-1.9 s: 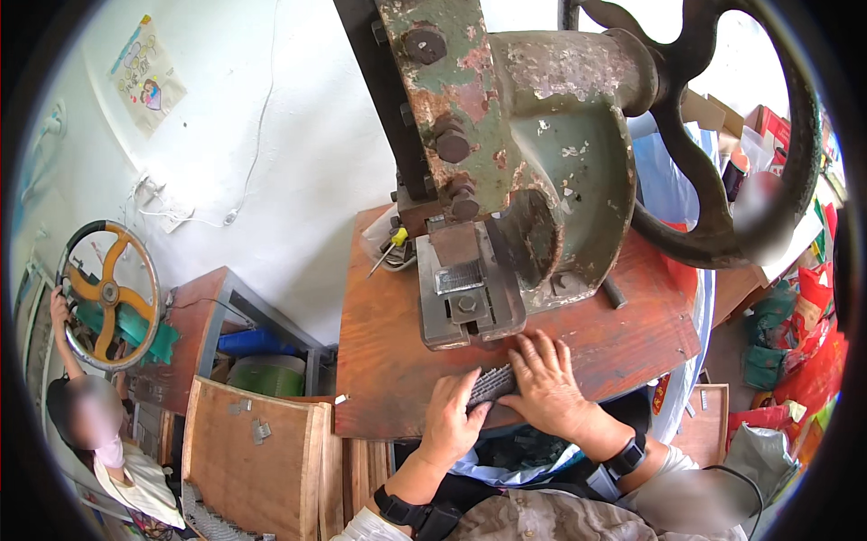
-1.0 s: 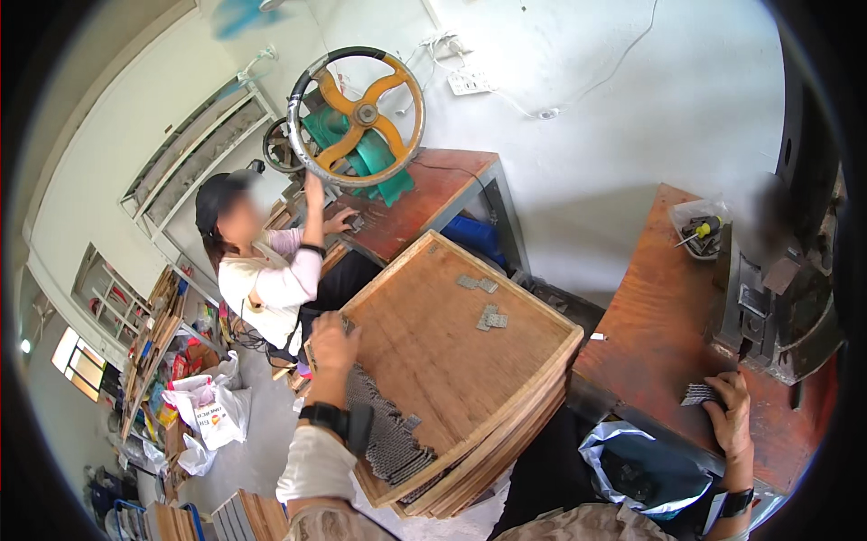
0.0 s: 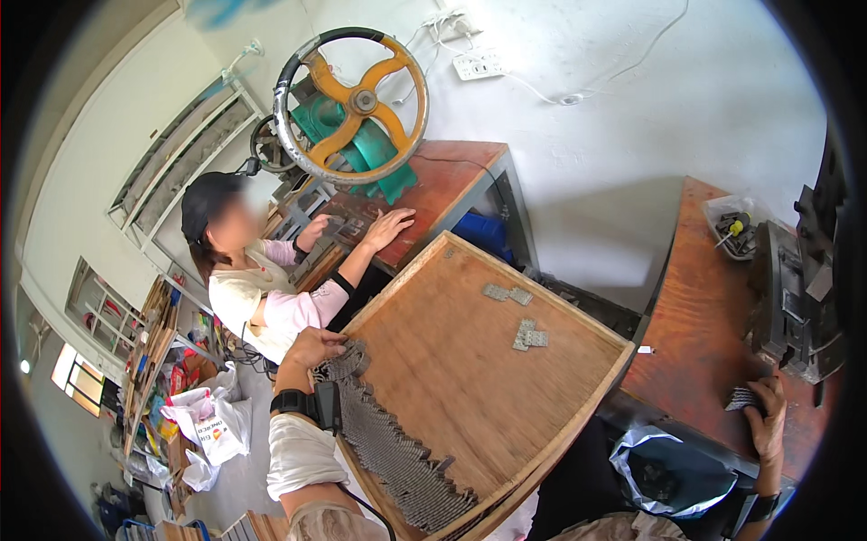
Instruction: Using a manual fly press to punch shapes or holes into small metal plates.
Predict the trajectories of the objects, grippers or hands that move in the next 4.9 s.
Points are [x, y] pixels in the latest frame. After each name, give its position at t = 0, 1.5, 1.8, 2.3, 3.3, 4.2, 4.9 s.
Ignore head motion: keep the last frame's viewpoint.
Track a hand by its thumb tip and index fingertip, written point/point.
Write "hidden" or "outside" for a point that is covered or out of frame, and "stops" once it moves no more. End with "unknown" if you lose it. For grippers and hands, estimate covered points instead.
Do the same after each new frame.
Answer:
stack of small metal plates: [741, 399] [727, 402] [730, 405] [732, 399] [770, 295] [782, 302] [780, 308]
left hand: [341, 353]/[342, 340] [586, 314]/[598, 299] [723, 383]/[723, 375] [717, 414]/[739, 376] [773, 307]/[766, 281] [764, 286]/[777, 268] [769, 298]/[778, 277]
right hand: [750, 416]/[756, 388] [731, 415]/[737, 393] [729, 421]/[742, 389] [722, 422]/[758, 375] [737, 425]/[746, 406] [778, 316]/[801, 300] [816, 342]/[829, 324]

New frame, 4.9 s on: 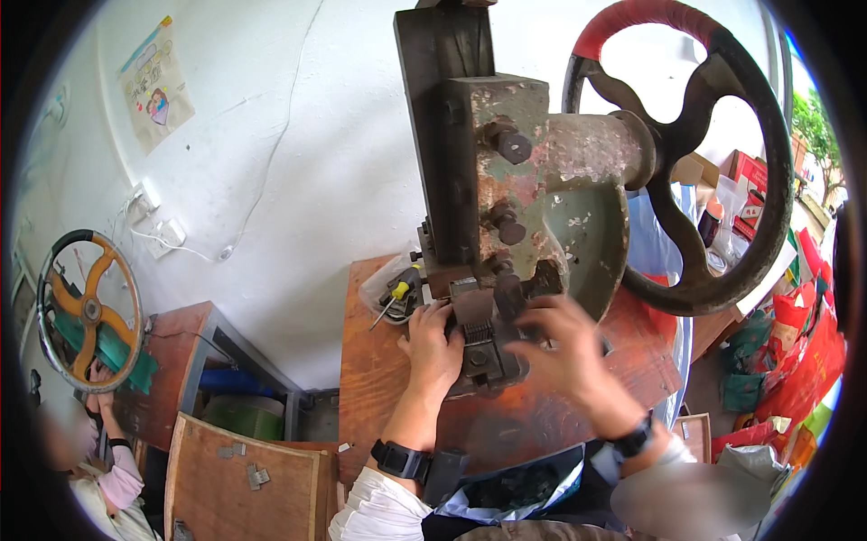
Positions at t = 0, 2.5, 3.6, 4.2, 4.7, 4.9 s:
dark press handwheel with red grip: [677, 149] [658, 159] [671, 156] stops
stack of small metal plates: [475, 329] [416, 431] [478, 503] outside outside outside
left hand: [454, 331]/[455, 307] [428, 445]/[404, 427] [474, 489]/[489, 496] [169, 540]/[163, 535] [178, 532]/[177, 533] [184, 540]/[181, 534]
right hand: [516, 344]/[522, 320] [743, 295]/[748, 266] [505, 431]/[504, 414] [527, 416]/[523, 408] [544, 405]/[539, 398] [546, 403]/[540, 397]

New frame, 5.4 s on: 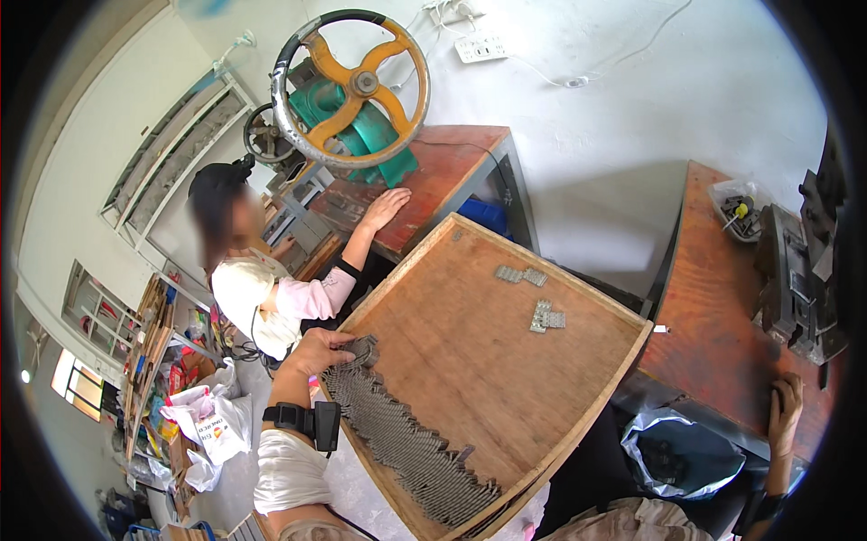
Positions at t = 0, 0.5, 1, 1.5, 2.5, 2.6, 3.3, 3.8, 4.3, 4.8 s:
stack of small metal plates: [358, 352] [361, 326] [735, 370] [749, 387] [747, 383] [748, 382] [744, 380] [727, 333] [787, 271] [785, 284]
left hand: [349, 362]/[354, 339] [361, 335]/[352, 314] [724, 385]/[732, 356] [733, 405]/[756, 352] [734, 399]/[752, 355] [735, 400]/[753, 356] [734, 395]/[748, 359] [728, 348]/[727, 318] [800, 278]/[793, 259] [762, 269]/[775, 247]
right hand: [779, 397]/[780, 388] [780, 404]/[782, 394] [756, 406]/[770, 382] [743, 405]/[762, 358] [740, 407]/[762, 353] [743, 408]/[765, 354] [745, 398]/[757, 359] [749, 395]/[762, 359] [747, 393]/[756, 369] [795, 308]/[805, 298]

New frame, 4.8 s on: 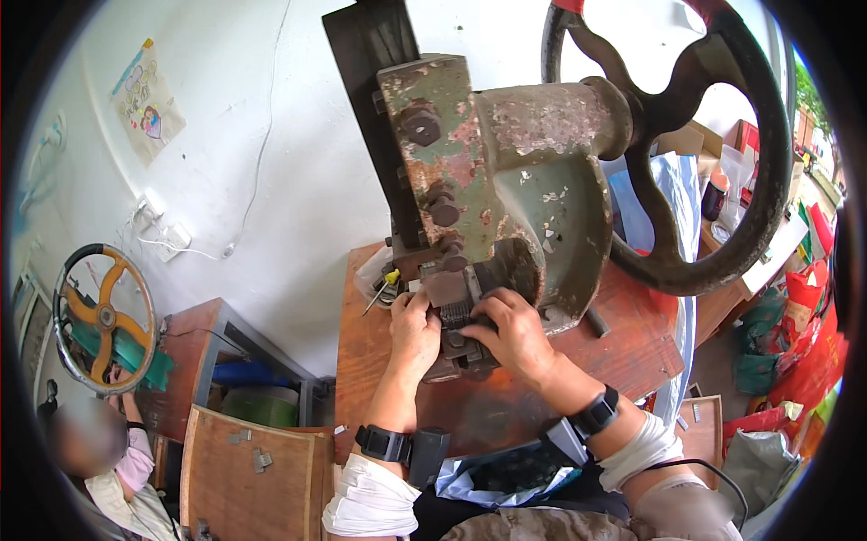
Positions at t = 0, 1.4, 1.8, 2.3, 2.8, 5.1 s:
dark press handwheel with red grip: [664, 119] [664, 119] [664, 119] [664, 119] [664, 119] [638, 122]
left hand: [428, 315]/[430, 287] [441, 315]/[439, 285] [442, 313]/[441, 285] [441, 313]/[439, 286] [437, 315]/[438, 286] [436, 341]/[441, 295]
right hand: [472, 329]/[480, 311] [462, 327]/[447, 312] [461, 330]/[455, 309] [466, 325]/[472, 291] [463, 321]/[472, 283] [759, 156]/[754, 155]

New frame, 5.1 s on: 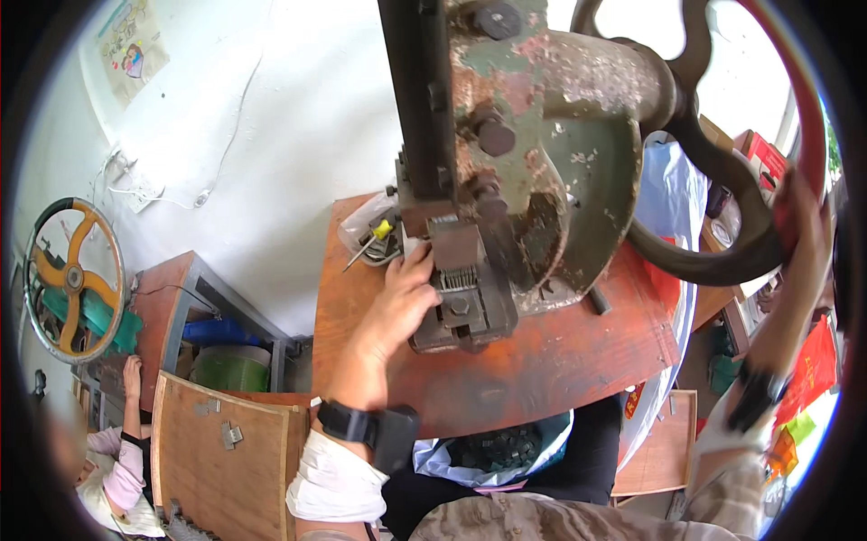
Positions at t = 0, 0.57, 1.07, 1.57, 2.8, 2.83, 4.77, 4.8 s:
dark press handwheel with red grip: [696, 101] [726, 103] stops
stack of small metal plates: [457, 280] [434, 249] [419, 390] [479, 378] [182, 511] [184, 508] hidden hidden
left hand: [446, 299]/[456, 247] [458, 258]/[439, 245] [432, 404]/[408, 378] [481, 397]/[459, 357] [174, 505]/[165, 496] [181, 508]/[171, 495] stops

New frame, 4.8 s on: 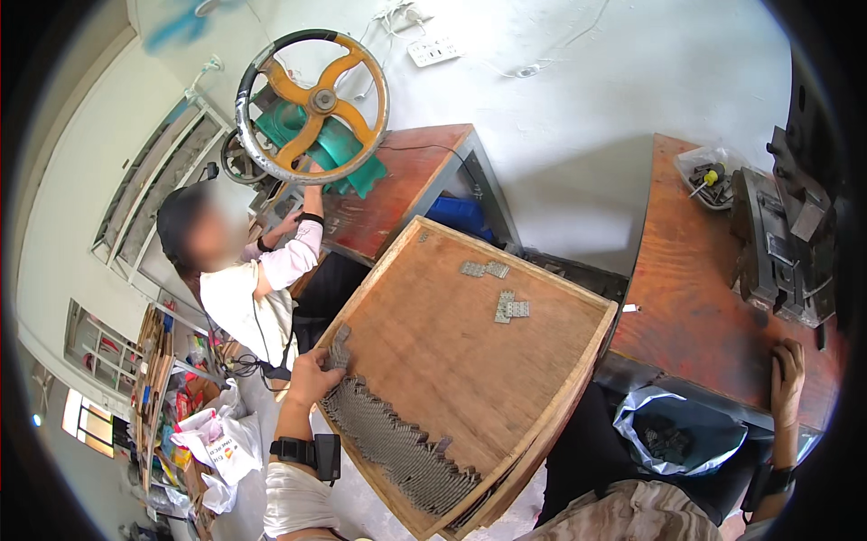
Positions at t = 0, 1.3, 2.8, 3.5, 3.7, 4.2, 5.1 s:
stack of small metal plates: [335, 358] [731, 362] [732, 351] [733, 348] [729, 349] [725, 342] [727, 342]
single small metal plate: hidden hidden hidden hidden [715, 366] [696, 363] [713, 365]
left hand: [340, 374]/[327, 351] [715, 374]/[735, 311] [720, 366]/[739, 317] [721, 378]/[738, 309] [712, 369]/[724, 308] [694, 376]/[699, 332] [710, 381]/[714, 358]
right hand: [780, 364]/[780, 353] [727, 385]/[739, 326] [745, 366]/[749, 328] [745, 366]/[746, 320] [728, 368]/[736, 324] [725, 362]/[735, 321] [722, 373]/[728, 324]

